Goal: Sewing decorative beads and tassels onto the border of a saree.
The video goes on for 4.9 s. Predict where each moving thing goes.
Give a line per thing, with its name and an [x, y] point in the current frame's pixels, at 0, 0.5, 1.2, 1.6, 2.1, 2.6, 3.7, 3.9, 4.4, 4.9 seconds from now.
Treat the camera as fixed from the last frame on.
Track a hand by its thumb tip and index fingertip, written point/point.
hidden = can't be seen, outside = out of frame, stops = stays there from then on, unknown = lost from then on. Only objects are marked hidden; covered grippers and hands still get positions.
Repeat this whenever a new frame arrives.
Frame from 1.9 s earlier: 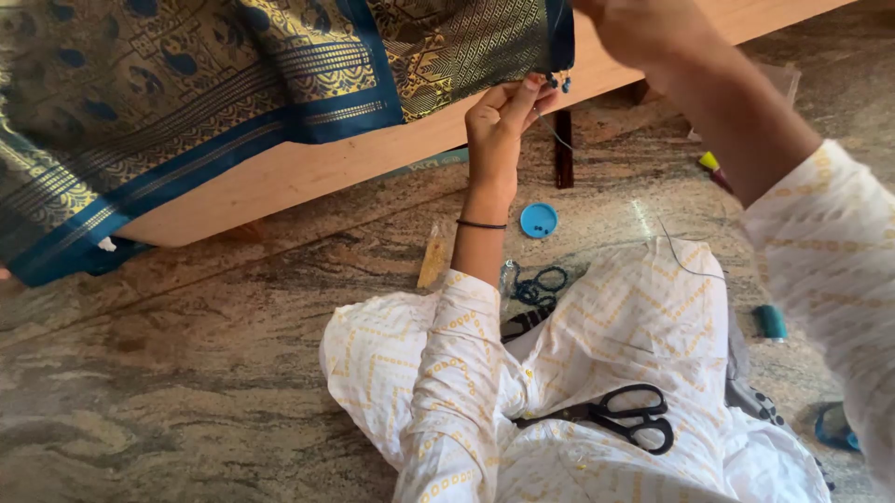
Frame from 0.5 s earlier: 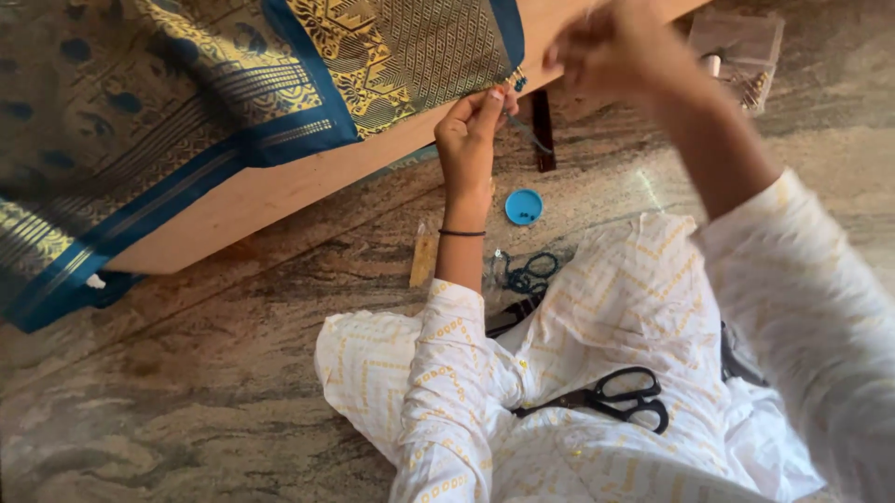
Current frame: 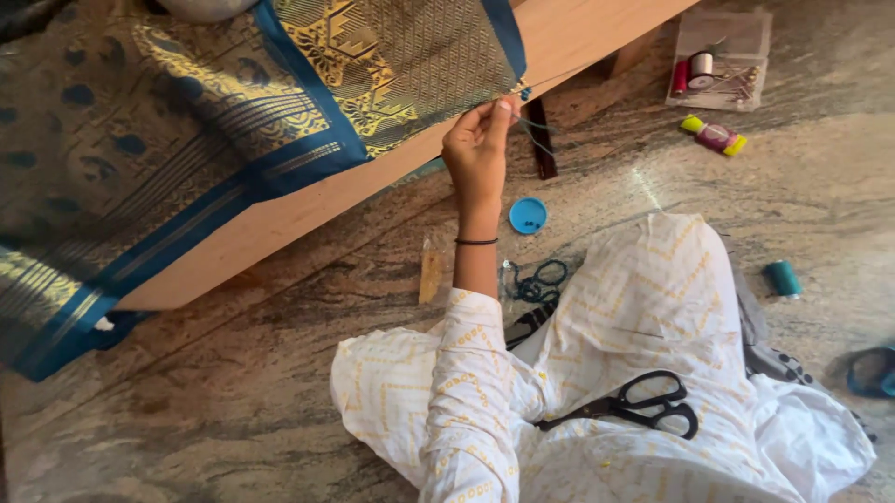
blue and gold saree: [224, 126] [227, 125] [219, 148] [225, 143] [228, 141] [230, 146] stops
needle with dark thread: hidden hidden [521, 73] [524, 76] [527, 78] [513, 57] [500, 41] [499, 48] [507, 32] [507, 34]
left hand: [502, 104]/[510, 100] [495, 109]/[505, 106] [494, 122]/[503, 114] [507, 126]/[506, 115] [509, 127]/[513, 122] [518, 132]/[518, 142] [508, 126]/[510, 120] [505, 132]/[504, 123] [514, 129]/[510, 120] [483, 112]/[501, 105]

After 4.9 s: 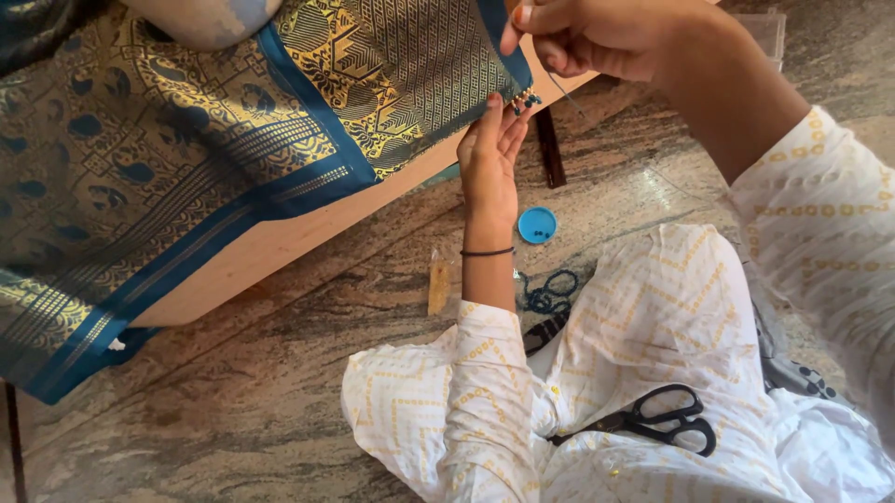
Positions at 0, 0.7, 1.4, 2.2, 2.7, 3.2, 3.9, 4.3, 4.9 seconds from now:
blue and gold saree: [235, 147] [229, 140] [217, 158] [213, 153] [214, 153] [187, 137] [189, 143] [188, 158] [248, 145]
needle with dark thread: [516, 27] [560, 128] [534, 126] [546, 95] [535, 90] [496, 133] [606, 256] [734, 278] outside
left hand: [490, 107]/[508, 99] [515, 125]/[511, 104] [495, 117]/[512, 116] [507, 116]/[527, 113] [475, 120]/[500, 106] [468, 105]/[494, 106] [468, 105]/[502, 84] [488, 100]/[536, 73] [541, 161]/[534, 128]
right hand: [518, 14]/[516, 45] [563, 131]/[578, 148] [549, 113]/[541, 114] [571, 78]/[557, 72] [544, 74]/[529, 80] [511, 133]/[502, 129] [622, 257]/[607, 263] [757, 280]/[739, 283] outside

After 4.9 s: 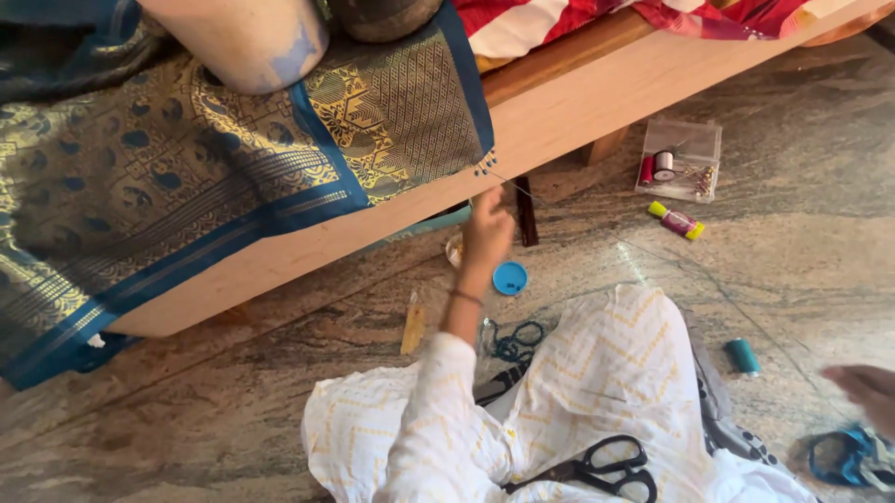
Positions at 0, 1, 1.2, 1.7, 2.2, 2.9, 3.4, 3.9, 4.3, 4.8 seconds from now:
blue and gold saree: [224, 175] [224, 175] [224, 175] [224, 175] [224, 175] [314, 157] [326, 148] stops
needle with dark thread: [822, 373] [783, 325] [612, 364] [713, 308] [645, 251] [539, 163] [524, 159] [522, 158] [520, 161] [523, 166]
left hand: [503, 213]/[498, 186] [493, 384]/[494, 367] [601, 362]/[595, 335] [412, 350]/[415, 350] [451, 357]/[443, 362] [499, 184]/[504, 185] [500, 182]/[509, 190] [498, 179]/[505, 194] [499, 178]/[500, 203] [503, 179]/[513, 190]
right hand: [829, 370]/[824, 372] [817, 337]/[809, 331] [631, 373]/[624, 361] [724, 312]/[717, 304] [767, 233]/[760, 239] [560, 166]/[551, 158] [545, 153]/[533, 145] [539, 151]/[527, 147] [539, 162]/[528, 154] [545, 162]/[532, 156]

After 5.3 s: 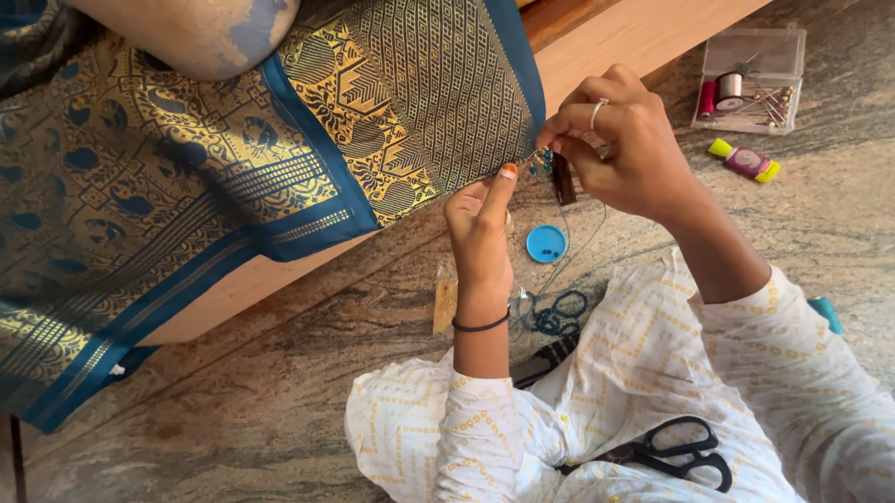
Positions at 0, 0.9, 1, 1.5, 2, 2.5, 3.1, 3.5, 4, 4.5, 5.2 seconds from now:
left hand: [506, 170]/[508, 203] [507, 168]/[523, 172] [506, 167]/[523, 169] [504, 168]/[519, 169] [515, 170]/[517, 164] [519, 172]/[521, 174] [522, 174]/[523, 170] [515, 170]/[517, 163] [509, 173]/[509, 165] [500, 187]/[511, 166] [493, 177]/[512, 171]
right hand: [566, 147]/[545, 141] [569, 147]/[552, 141] [570, 148]/[553, 142] [559, 151]/[549, 147] [557, 160]/[550, 149] [554, 165]/[549, 156] [550, 165]/[544, 157] [549, 168]/[541, 154] [552, 157]/[594, 144] [557, 164]/[560, 137] [563, 152]/[558, 143]

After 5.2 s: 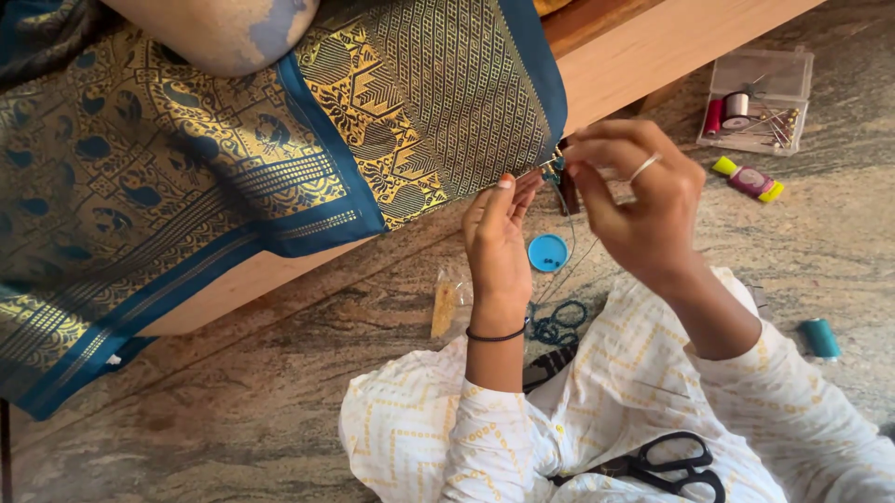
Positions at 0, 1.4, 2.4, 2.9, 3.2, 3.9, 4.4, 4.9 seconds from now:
blue and gold saree: [252, 168] [262, 168] [266, 176] [267, 171] [268, 177] [266, 173] [263, 173] [260, 177]
left hand: [506, 183]/[525, 179] [519, 183]/[530, 178] [520, 186]/[533, 186] [518, 184]/[537, 178] [519, 185]/[539, 178] [518, 187]/[525, 197] [508, 187]/[516, 183] [509, 184]/[529, 181]
right hand: [578, 162]/[574, 153] [573, 160]/[558, 156] [569, 167]/[559, 160] [601, 159]/[576, 156] [585, 162]/[568, 158] [569, 170]/[554, 167] stops

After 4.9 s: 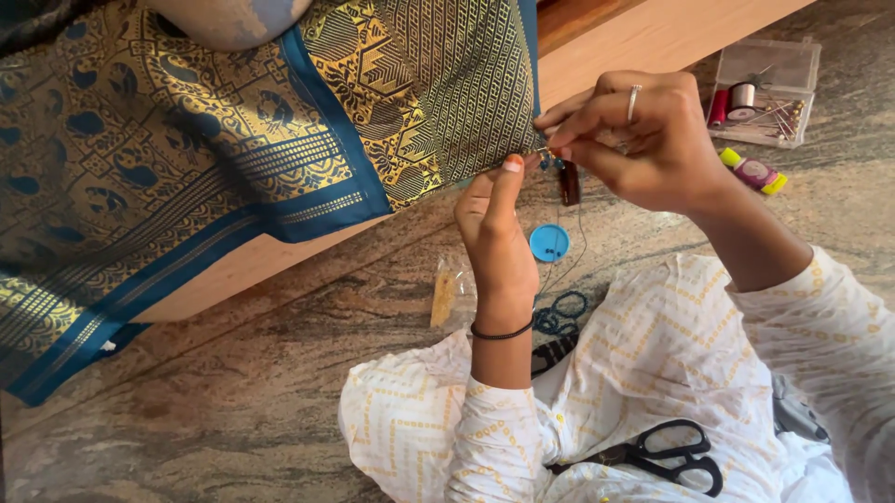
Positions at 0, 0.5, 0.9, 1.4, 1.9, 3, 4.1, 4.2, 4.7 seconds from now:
blue and gold saree: [255, 154] [254, 157] [253, 160] [272, 163] [276, 159] [268, 157] stops
right hand: [568, 142]/[563, 144] [571, 142]/[565, 142] [574, 147]/[573, 145] [593, 136]/[573, 133] [600, 132]/[583, 145] [569, 144]/[560, 139] [562, 154]/[567, 144] [562, 157]/[564, 146] [572, 151]/[592, 120]

